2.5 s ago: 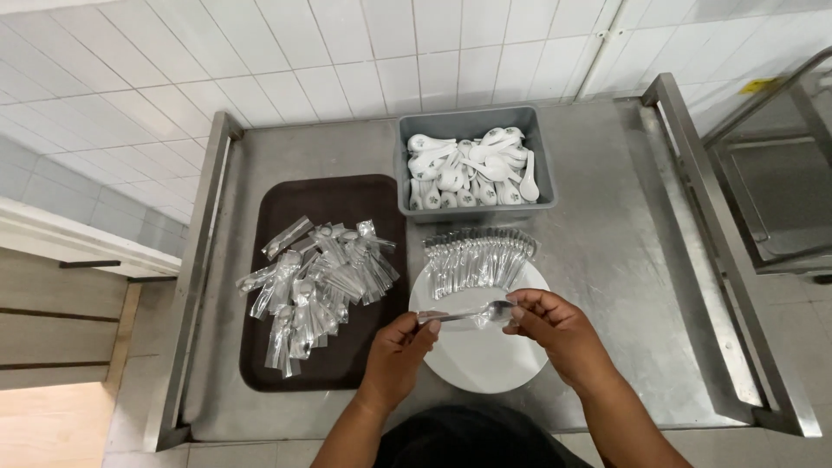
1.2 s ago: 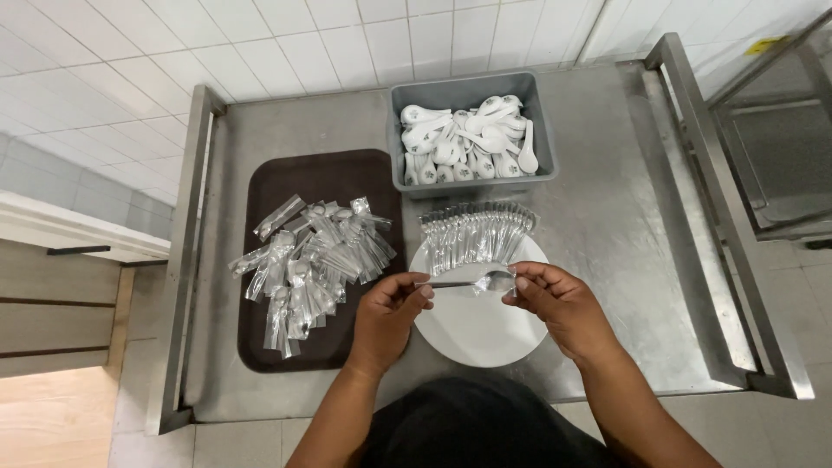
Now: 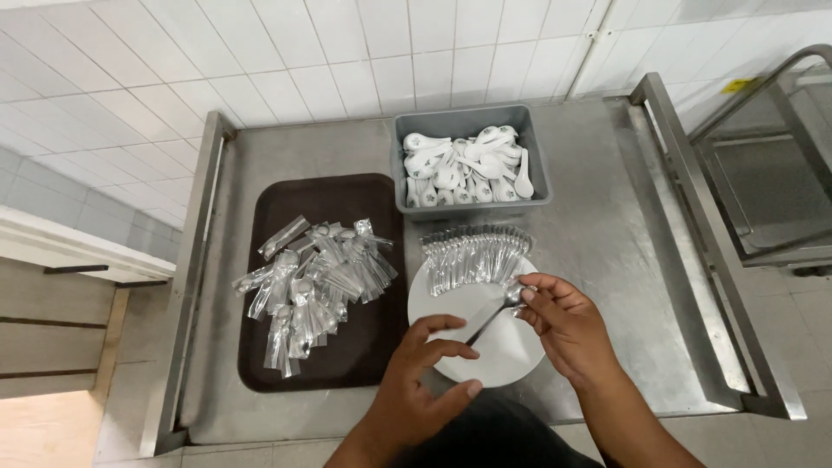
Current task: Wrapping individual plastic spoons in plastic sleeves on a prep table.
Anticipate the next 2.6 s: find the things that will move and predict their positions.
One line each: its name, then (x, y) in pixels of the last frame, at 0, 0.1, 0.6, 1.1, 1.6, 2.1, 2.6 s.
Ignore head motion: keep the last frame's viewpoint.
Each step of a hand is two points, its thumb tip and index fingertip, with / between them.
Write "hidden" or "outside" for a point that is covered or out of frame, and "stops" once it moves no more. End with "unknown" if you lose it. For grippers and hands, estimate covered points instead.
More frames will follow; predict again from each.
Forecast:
left hand: (477, 384)/(475, 358) (465, 412)/(493, 371) unknown
right hand: (528, 292)/(522, 280) (530, 290)/(524, 278) (533, 284)/(529, 274) (535, 284)/(530, 273) (528, 290)/(513, 277) (521, 293)/(502, 275) (500, 315)/(502, 275)

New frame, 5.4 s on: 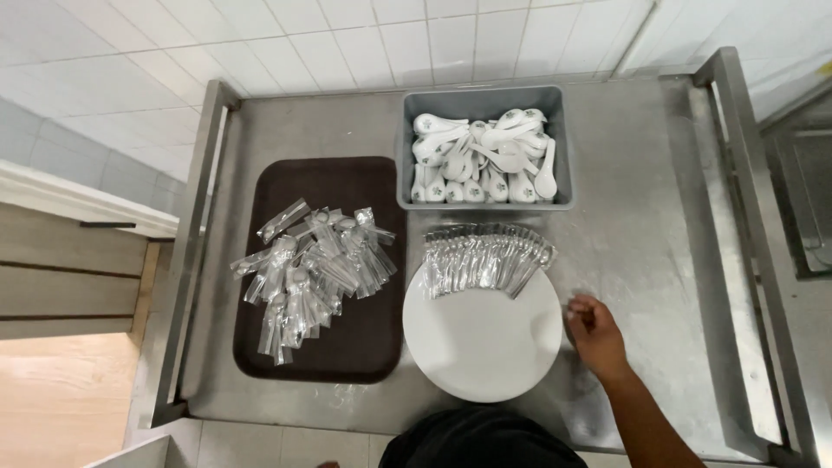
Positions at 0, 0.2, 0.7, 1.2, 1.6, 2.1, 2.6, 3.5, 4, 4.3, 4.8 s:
metal spoon in clear sleeve: (270, 326) (270, 326) (272, 325) (273, 324) (275, 328) (261, 326) (391, 346) (486, 359) (484, 363) (478, 361) (477, 365)
left hand: (327, 446)/(329, 442) (320, 410)/(318, 408) (311, 319)/(297, 308) (283, 321)/(271, 309) (281, 332)/(274, 320) (264, 331)/(269, 329) (393, 355)/(396, 346) (473, 393)/(472, 377) (480, 401)/(478, 386) (477, 405)/(473, 384) (475, 415)/(476, 399)
right hand: (569, 311)/(577, 299) (570, 370)/(572, 347) (569, 404)/(579, 377) (563, 421)/(575, 395) (563, 410)/(577, 392) (563, 403)/(579, 387) (514, 336)/(516, 316) (509, 332)/(500, 314) (506, 342)/(495, 316) (495, 348)/(490, 316) (502, 346)/(490, 310)

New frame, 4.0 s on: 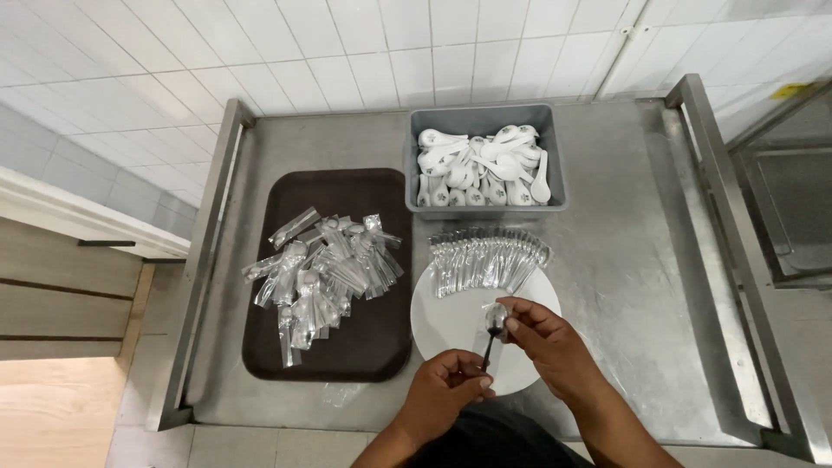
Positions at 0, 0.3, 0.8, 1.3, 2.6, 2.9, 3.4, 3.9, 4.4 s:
metal spoon in clear sleeve: (491, 338) (487, 334) (487, 333) (487, 332) (485, 328) (484, 334) (489, 347) (473, 327) (458, 355)
left hand: (488, 378)/(485, 367) (485, 381)/(480, 364) (485, 388)/(485, 375) (488, 386)/(486, 372) (476, 381)/(476, 363) (474, 398)/(473, 363) (481, 416)/(492, 392) (451, 389)/(463, 302) (437, 335)/(451, 320)
right hand: (510, 322)/(498, 301) (500, 328)/(494, 300) (507, 321)/(495, 291) (510, 315)/(495, 286) (511, 311)/(502, 281) (508, 314)/(499, 283) (501, 326)/(495, 301) (480, 361)/(473, 343) (474, 371)/(463, 375)

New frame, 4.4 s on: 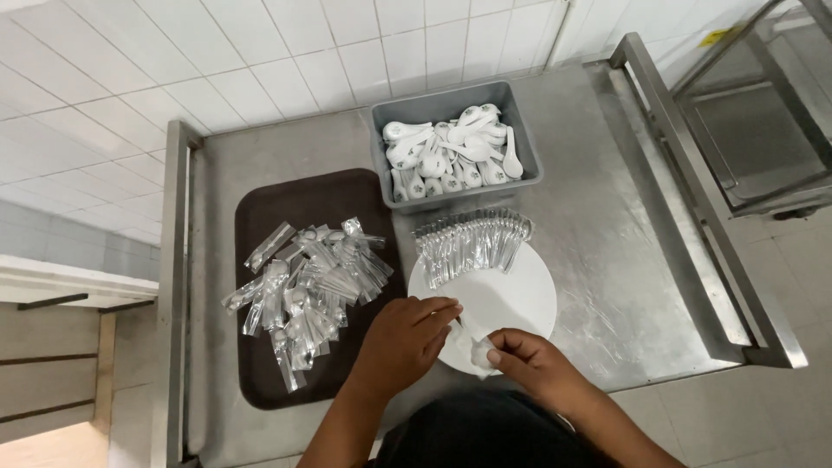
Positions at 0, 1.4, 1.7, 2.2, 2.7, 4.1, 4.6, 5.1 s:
metal spoon in clear sleeve: (471, 341) (502, 303) (501, 296) (493, 298) (498, 312) (507, 314) (532, 286) (526, 242)
left hand: (447, 326)/(459, 308) (495, 341)/(489, 317) (498, 337)/(492, 315) (494, 339)/(488, 317) (492, 353)/(492, 338) (468, 336)/(457, 317) (506, 361)/(494, 340) (413, 419)/(402, 408)
right hand: (489, 353)/(478, 359) (511, 307)/(523, 294) (510, 301)/(512, 270) (504, 292)/(495, 270) (502, 312)/(500, 271) (546, 305)/(544, 297) (536, 282)/(536, 279) (530, 240)/(540, 219)

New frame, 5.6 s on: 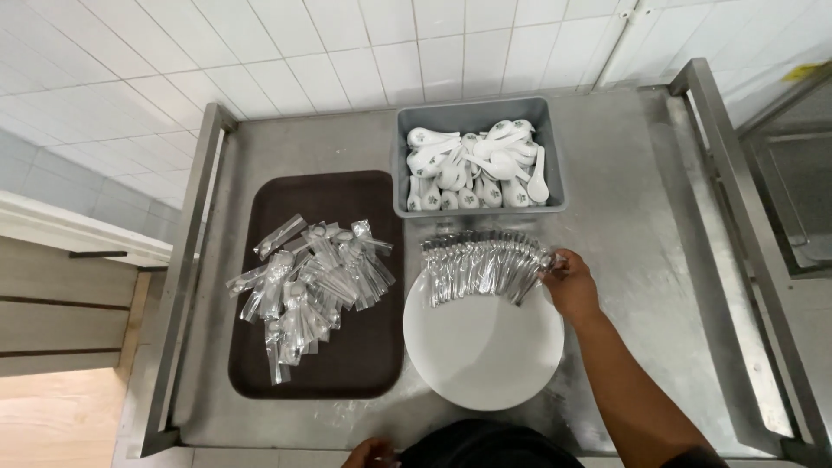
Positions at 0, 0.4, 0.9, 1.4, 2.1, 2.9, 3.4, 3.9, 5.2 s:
metal spoon in clear sleeve: (276, 352) (276, 352) (276, 352) (276, 344) (277, 351) (436, 360) (493, 384) (514, 403) (508, 382)
left hand: (395, 464)/(387, 438) (394, 457)/(384, 434) (380, 428)/(379, 417) (286, 349)/(272, 339) (281, 353)/(279, 352) (441, 371)/(428, 352) (488, 399)/(475, 381) (515, 430)/(501, 389) (472, 368)/(478, 359)
right hand: (540, 273)/(553, 254) (538, 274)/(555, 251) (569, 324)/(583, 302) (606, 339)/(601, 332) (602, 337)/(596, 331) (580, 328)/(575, 320) (518, 355)/(503, 323) (521, 349)/(505, 338) (532, 409)/(508, 396)

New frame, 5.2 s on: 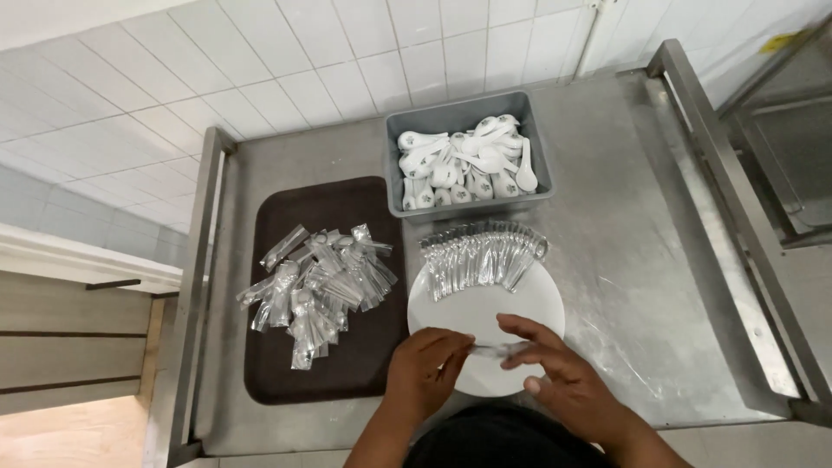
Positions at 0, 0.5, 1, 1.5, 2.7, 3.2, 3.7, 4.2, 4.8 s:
metal spoon in clear sleeve: (494, 350) (497, 327) (495, 327) (491, 326) (498, 345) (513, 352) (515, 353) (505, 347) (509, 367)
left hand: (467, 349)/(473, 340) (503, 377)/(497, 353) (501, 378)/(497, 352) (497, 379)/(489, 354) (503, 400)/(502, 367) (527, 437)/(531, 415) (518, 436)/(518, 415) (494, 413)/(498, 405) (521, 460)/(530, 425)
right hand: (524, 380)/(502, 370) (517, 323)/(506, 299) (514, 317)/(512, 276) (508, 312)/(505, 273) (512, 322)/(503, 290) (518, 325)/(502, 309) (519, 320)/(509, 308) (521, 321)/(514, 309) (500, 333)/(490, 321)

